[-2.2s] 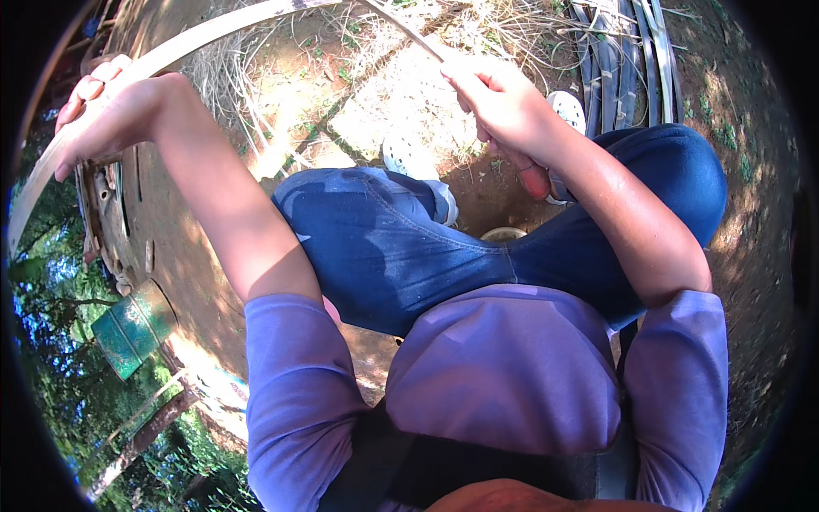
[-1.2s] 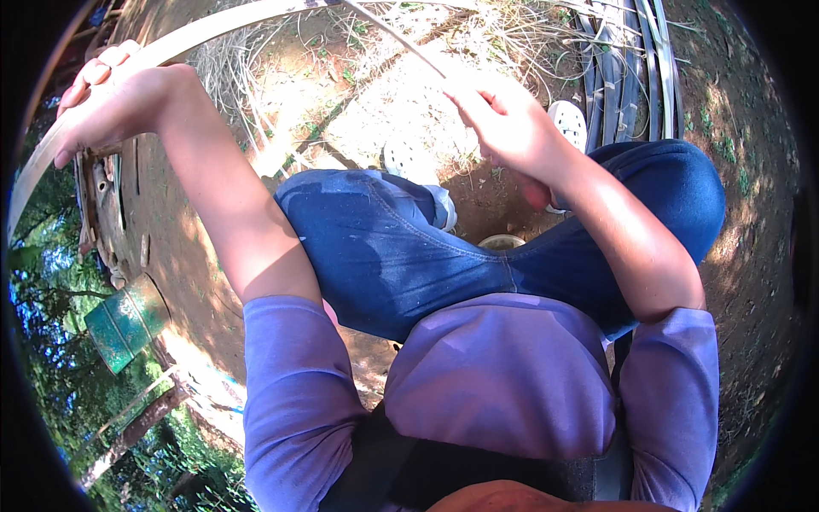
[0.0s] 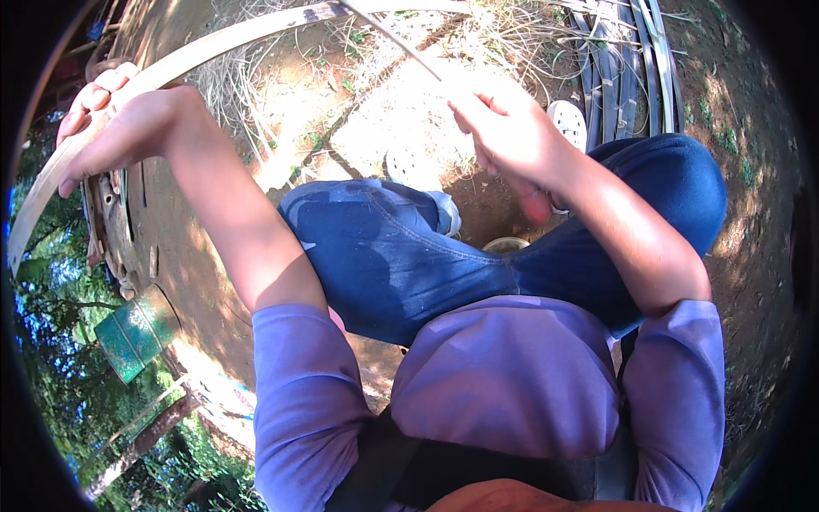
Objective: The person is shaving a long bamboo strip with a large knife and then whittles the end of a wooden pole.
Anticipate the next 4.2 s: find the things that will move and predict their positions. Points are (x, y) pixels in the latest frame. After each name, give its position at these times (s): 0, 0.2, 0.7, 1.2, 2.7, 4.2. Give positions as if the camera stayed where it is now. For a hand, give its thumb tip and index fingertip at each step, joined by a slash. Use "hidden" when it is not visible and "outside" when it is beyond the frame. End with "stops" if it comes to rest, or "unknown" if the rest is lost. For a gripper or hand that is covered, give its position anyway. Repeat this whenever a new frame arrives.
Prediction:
long bamboo strip: (198, 51) (207, 42) (217, 35) (204, 45) (156, 55) (154, 144)
large knife with wooden handle: (438, 77) (449, 74) (414, 73) (425, 85) (458, 84) (417, 104)
left hand: (61, 202)/(80, 114) (59, 202)/(78, 113) (60, 197)/(79, 114) (63, 214)/(77, 116) (39, 160)/(101, 72) unknown
right hand: (446, 99)/(458, 127) (450, 100)/(465, 123) (445, 103)/(447, 117) (449, 93)/(447, 111) (462, 85)/(462, 105) (439, 105)/(427, 144)

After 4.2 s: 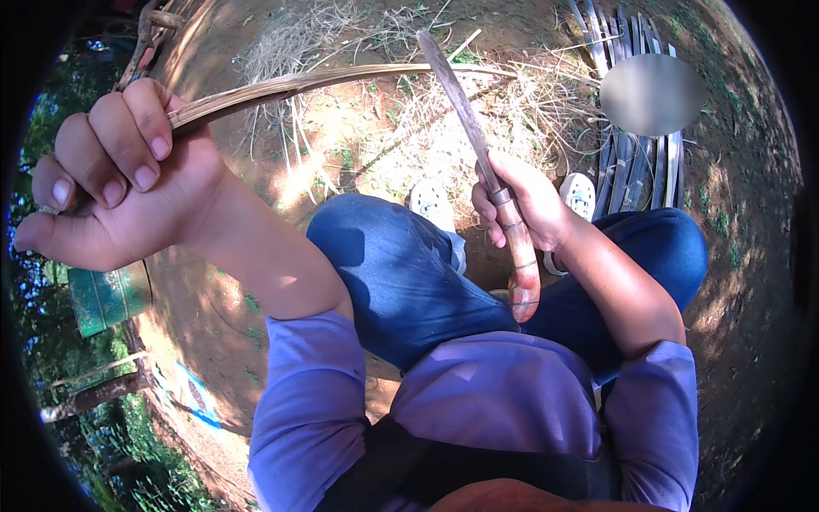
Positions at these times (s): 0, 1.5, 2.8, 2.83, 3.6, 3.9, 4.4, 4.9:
long bamboo strip: (292, 84) (271, 65) (219, 155) (202, 169) (113, 341) (156, 305) (274, 137) (544, 63)
large knife with wooden handle: (481, 147) (522, 156) (461, 185) (459, 188) (498, 301) (505, 216) (644, 235) (760, 214)
left hand: (26, 236)/(78, 205) (46, 141)/(72, 138) (32, 333)/(49, 164) unknown
right hand: (499, 152)/(480, 182) (546, 162)/(546, 217) (500, 272)/(469, 172) (502, 278)/(470, 178) (586, 423)/(517, 248) (583, 346)/(526, 221) (691, 362)/(623, 186) (784, 324)/(707, 187)

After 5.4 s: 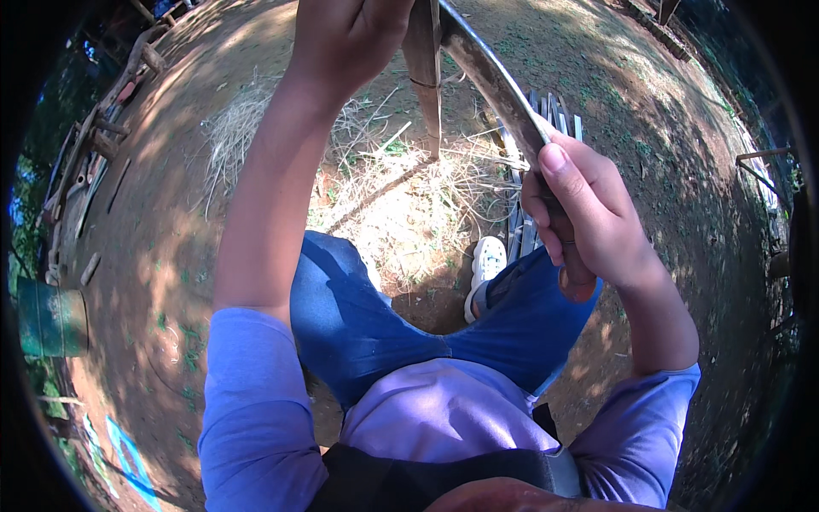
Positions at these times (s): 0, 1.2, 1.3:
large knife with wooden handle: (522, 122) (529, 101) (542, 102)
right hand: (560, 146)/(514, 124) (581, 90)/(510, 92) (584, 87)/(511, 91)

